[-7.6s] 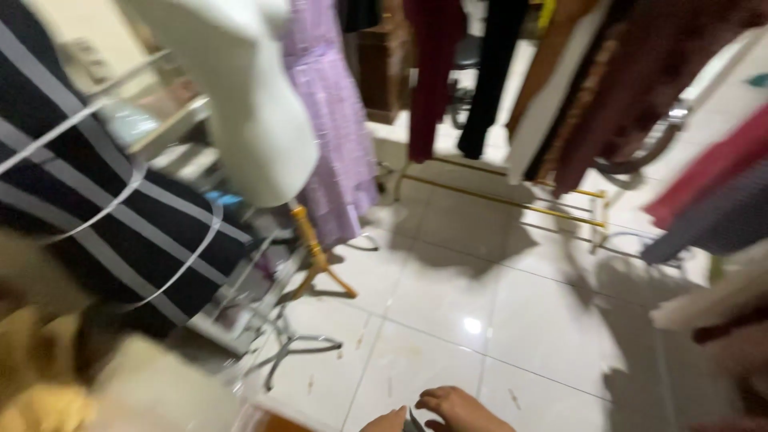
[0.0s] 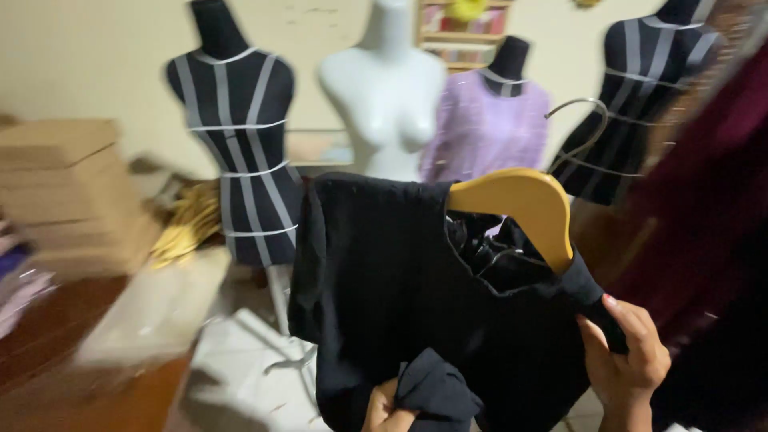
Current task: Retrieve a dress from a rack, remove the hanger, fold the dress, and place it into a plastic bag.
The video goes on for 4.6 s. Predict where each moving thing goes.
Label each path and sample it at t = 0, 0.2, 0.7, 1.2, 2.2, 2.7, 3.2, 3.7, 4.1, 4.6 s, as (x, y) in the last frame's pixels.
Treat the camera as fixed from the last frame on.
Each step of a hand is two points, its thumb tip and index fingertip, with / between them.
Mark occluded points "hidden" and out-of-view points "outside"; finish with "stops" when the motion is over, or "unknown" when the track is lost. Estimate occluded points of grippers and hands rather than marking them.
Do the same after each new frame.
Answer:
black dress: (450, 324) (373, 330) (176, 350) outside outside (6, 356) (13, 357) (23, 382) (5, 356) outside
wooden hanger: (522, 198) (441, 194) (216, 192) outside (13, 238) outside outside outside outside hidden
left hand: (418, 407)/(431, 385) (353, 413)/(359, 397) outside outside outside/(0, 306) outside outside outside outside outside
right hand: (585, 320)/(614, 303) (504, 309)/(522, 287) (282, 288)/(289, 261) (70, 196)/(76, 169) (18, 283)/(11, 266) outside outside outside outside (15, 356)/(24, 360)

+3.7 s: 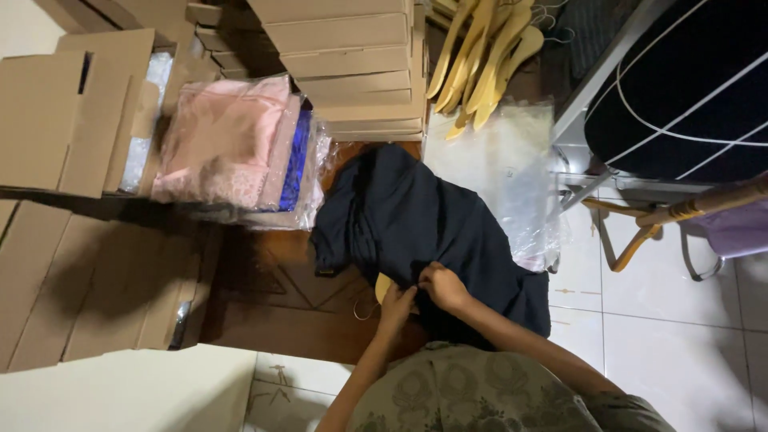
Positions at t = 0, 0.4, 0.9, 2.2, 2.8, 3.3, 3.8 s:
black dress: (426, 240) (431, 233) (430, 235) (423, 244) (442, 251) (452, 243) (454, 252)
wooden hanger: (383, 288) (386, 280) hidden hidden (435, 282) (441, 277) (435, 269)
left hand: (417, 288)/(407, 280) (416, 272)/(411, 268) (424, 276)/(424, 285) (426, 276)/(437, 291) (386, 257)/(388, 235) (411, 251)/(376, 224) (398, 166)/(371, 136)
right hand: (419, 286)/(422, 282) (421, 284)/(423, 280) (458, 245)/(464, 247) (450, 271)/(444, 262) (452, 296)/(452, 279) (438, 302)/(444, 288) (433, 305)/(434, 284)

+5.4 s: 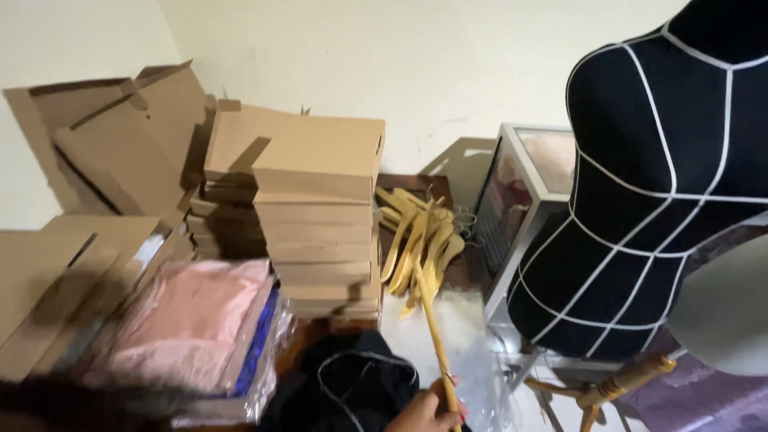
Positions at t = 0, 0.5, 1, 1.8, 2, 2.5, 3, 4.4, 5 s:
black dress: (354, 386) (348, 399) (344, 407) (343, 391) (343, 389) (345, 405) outside outside outside
wooden hanger: hidden (441, 259) (417, 229) (402, 228) stops

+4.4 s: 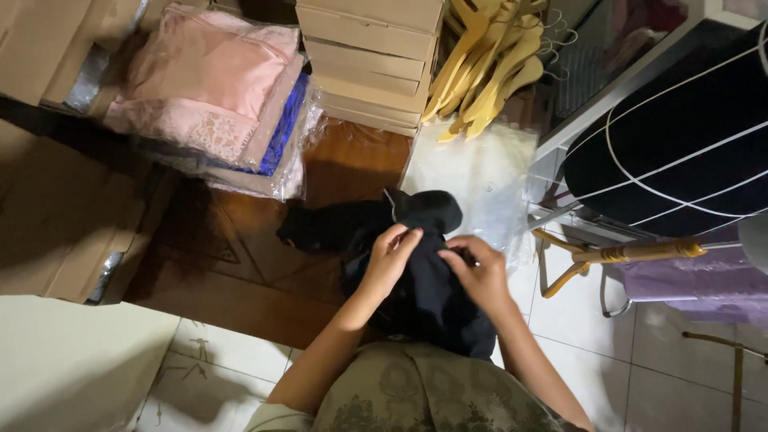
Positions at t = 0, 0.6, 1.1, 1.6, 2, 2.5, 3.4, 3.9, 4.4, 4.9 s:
black dress: (408, 270) (413, 258) (412, 248) (410, 249) (421, 258) (437, 253) (428, 249) (432, 256) (427, 257) (434, 249)
left hand: (417, 235)/(418, 234) (419, 237)/(402, 228) (424, 250)/(415, 237) (419, 252)/(419, 239) (426, 238)/(420, 235) (344, 209)/(339, 215) (362, 224)/(352, 237) (404, 236)/(394, 252) (431, 291)/(399, 260) (425, 288)/(391, 274)
right hand: (439, 254)/(446, 245) (422, 260)/(435, 249) (423, 257)/(428, 254) (426, 262)/(436, 247) (442, 249)/(445, 245) (553, 232)/(555, 226) (506, 224)/(509, 220) (414, 255)/(419, 248) (453, 219)/(464, 192) (435, 293)/(438, 281)

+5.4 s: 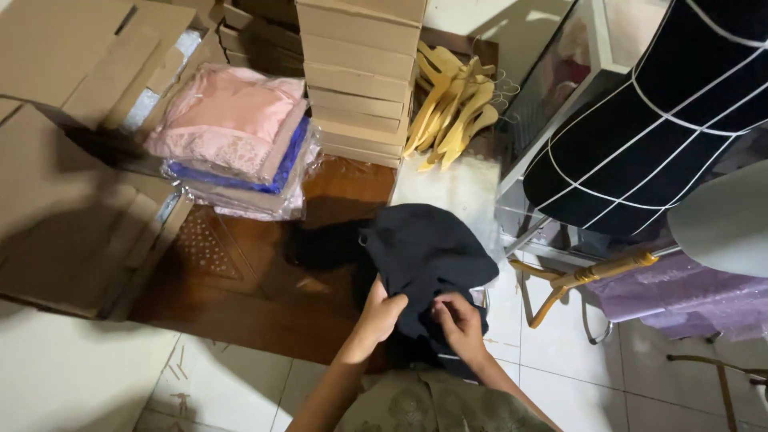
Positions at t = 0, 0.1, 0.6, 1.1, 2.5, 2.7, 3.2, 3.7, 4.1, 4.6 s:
black dress: (422, 270) (418, 272) (382, 278) (384, 279) (352, 294) (372, 278) (414, 251) (357, 280) (325, 302) (373, 317)
left hand: (402, 301)/(404, 264) (396, 305)/(402, 272) (349, 309)/(363, 309) (365, 322)/(369, 322) (260, 351)/(258, 321) (240, 289)/(243, 256) (321, 215)/(302, 201) (253, 258)/(254, 262) (254, 407)/(250, 401) outside/(278, 412)
right hand: (439, 307)/(436, 302) (434, 314)/(445, 285) (404, 323)/(394, 304) (396, 322)/(381, 335) (414, 285)/(403, 283) (490, 266)/(484, 263) (533, 254)/(520, 256) (341, 337)/(345, 329) (346, 249)/(343, 242) (332, 291)/(320, 280)

